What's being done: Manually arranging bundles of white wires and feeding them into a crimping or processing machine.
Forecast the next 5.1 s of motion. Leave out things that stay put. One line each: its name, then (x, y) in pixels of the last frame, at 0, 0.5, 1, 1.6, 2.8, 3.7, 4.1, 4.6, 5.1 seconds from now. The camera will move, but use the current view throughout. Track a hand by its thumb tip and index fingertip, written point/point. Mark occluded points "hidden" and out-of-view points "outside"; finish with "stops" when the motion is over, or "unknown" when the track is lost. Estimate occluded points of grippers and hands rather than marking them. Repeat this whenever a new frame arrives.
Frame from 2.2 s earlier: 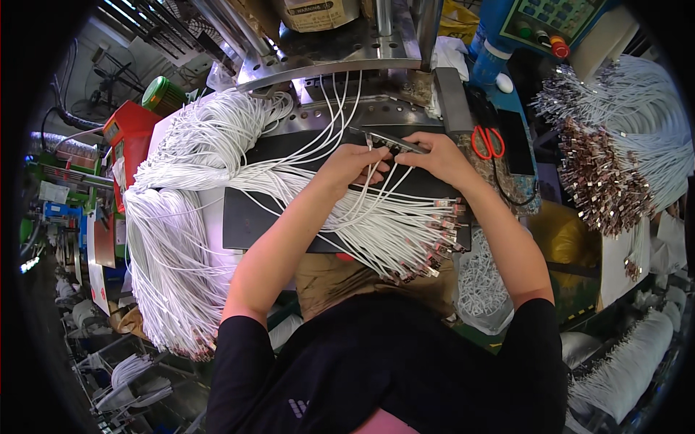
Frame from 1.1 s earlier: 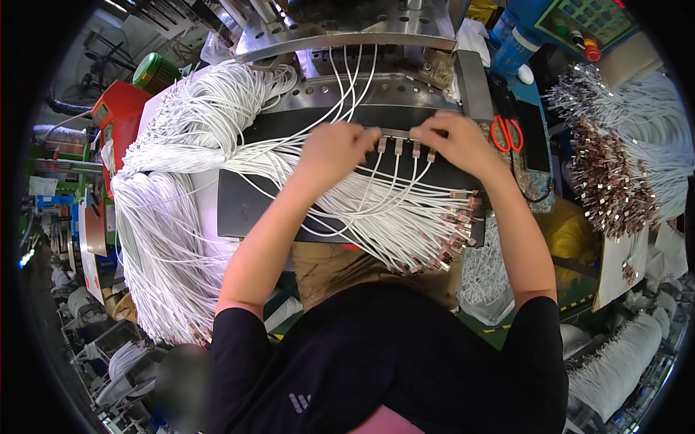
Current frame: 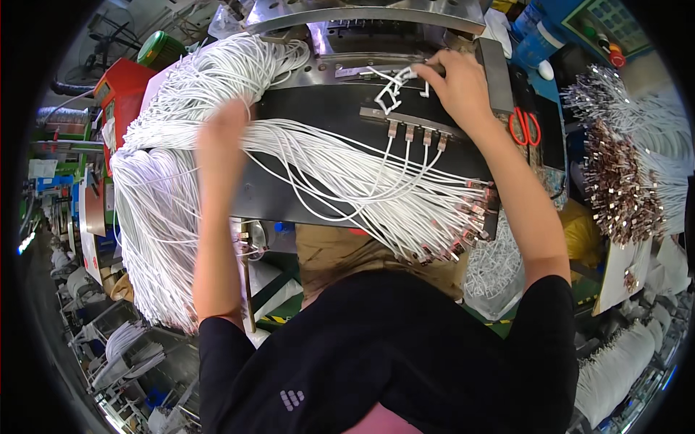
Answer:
metal connector jig bar: (413, 122) (383, 88) hidden hidden hidden hidden hidden hidden hidden
metal connector jig bar: (378, 72) hidden hidden hidden (409, 88) stops
white ladder-shaped plastic runner: (397, 87) (407, 107) (407, 107) (407, 107) (407, 107) (407, 107) (407, 107) hidden hidden
bunch of four white cables: (406, 165) (381, 128) (369, 35) (358, 78) (373, 78) stops
bunch of four white cables: hidden hidden hidden hidden hidden hidden hidden (427, 146) (406, 135)
left hand: (245, 108)/(246, 116) (399, 162)/(389, 156) (396, 62)/(379, 65) (350, 39)/(347, 17) (281, 224)/(290, 227) (285, 228)/(295, 226) (385, 199)/(384, 161) (315, 133)/(308, 119) (410, 150)/(404, 132)
right hand: (423, 71)/(430, 51) (430, 94)/(428, 85) outside (365, 43)/(370, 17) (452, 257)/(458, 241) (447, 258)/(453, 236) (468, 167)/(455, 146) (508, 254)/(504, 256) (416, 171)/(435, 107)

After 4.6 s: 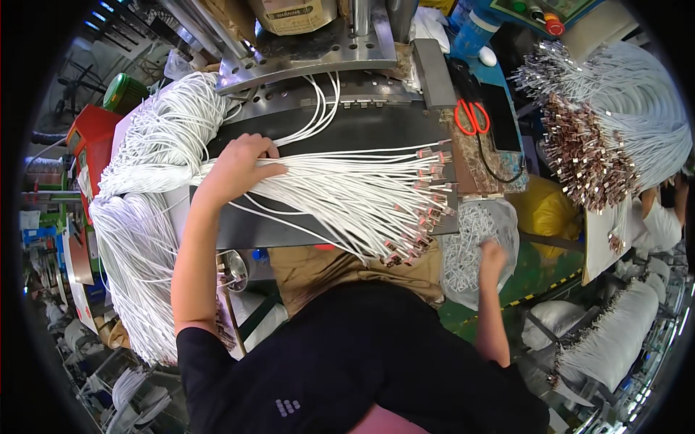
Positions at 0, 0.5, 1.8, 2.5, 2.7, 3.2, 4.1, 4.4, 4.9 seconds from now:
metal connector jig bar: (375, 100) (375, 100) (375, 100) (357, 113) (362, 105) (363, 105) (371, 113) stops
bunch of four white cables: (380, 155) (352, 148) (348, 175) (336, 149) (340, 154) (338, 152) (344, 151) stops
left hand: (275, 160)/(268, 148) (359, 162)/(353, 146) (370, 161)/(379, 164) (356, 131)/(356, 138) (364, 138)/(362, 144) (351, 135)/(349, 142) (348, 136)/(347, 142) (351, 140)/(351, 146) (337, 132)/(337, 144)
right hand: (484, 245)/(481, 248) (364, 180)/(370, 118) (370, 131)/(358, 119) (372, 121)/(365, 104) (383, 113)/(371, 113) (377, 119)/(371, 111) (373, 129)/(378, 115) stops

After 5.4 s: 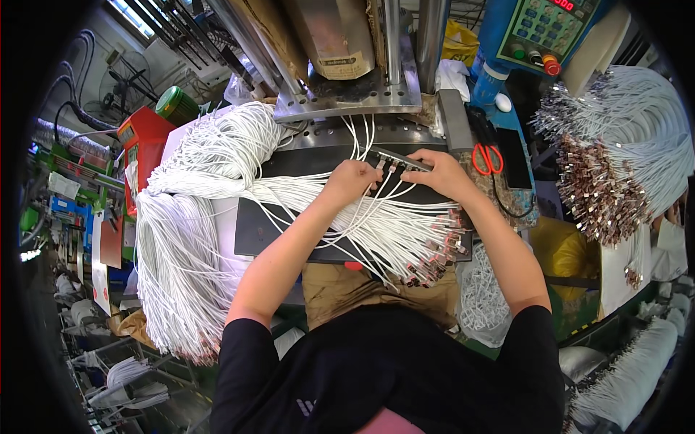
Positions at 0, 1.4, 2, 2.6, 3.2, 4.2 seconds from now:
metal connector jig bar: hidden (356, 120) (399, 143) stops
metal connector jig bar: (404, 159) (401, 169) (389, 153) hidden hidden hidden
white ladder-shaped plastic runner: hidden (356, 109) (388, 152) stops
bunch of four white cables: (362, 136) (149, 144) hidden hidden hidden hidden
bunch of four white cables: (383, 192) (386, 201) (384, 180) (373, 95) (359, 140) (350, 138)
left hand: (381, 172)/(376, 182) (180, 145)/(192, 163) (388, 205)/(386, 196) (382, 118)/(375, 125) (349, 103)/(344, 85) (286, 257)/(300, 254)
right hand: (407, 179)/(409, 166) (376, 94)/(381, 84) (418, 164)/(417, 156) (386, 75)/(389, 70) (352, 110)/(357, 85) (445, 272)/(444, 264)

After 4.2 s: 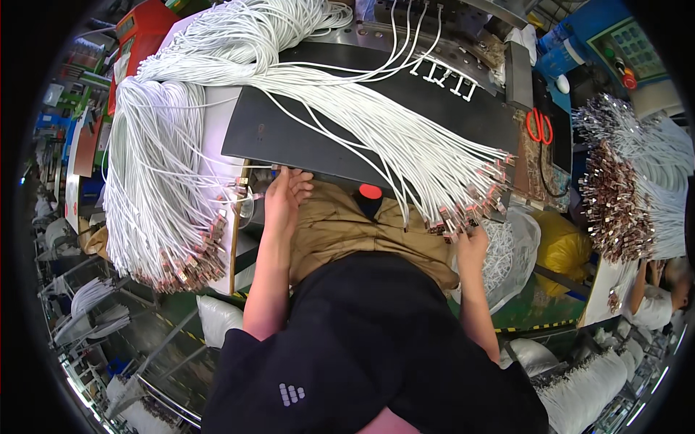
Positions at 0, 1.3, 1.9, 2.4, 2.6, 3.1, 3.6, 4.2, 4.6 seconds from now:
bunch of four white cables: hidden hidden hidden (436, 78) (451, 118) (431, 75) (423, 95) (447, 120) (425, 135)
left hand: (282, 169)/(300, 168) (308, 166)/(329, 176) (443, 156)/(446, 110) (352, 63)/(345, 59) (426, 119)/(421, 109) (362, 56)/(354, 62) (392, 83)/(386, 74) (418, 120)/(404, 133) (454, 124)/(456, 138)
right hand: (459, 227)/(459, 218) (478, 203)/(481, 191) (470, 89)/(463, 87) (492, 262)/(492, 264) (476, 159)/(506, 122) (474, 122)/(471, 106) (460, 127)/(458, 117) (487, 119)/(483, 107) (438, 111)/(428, 107)

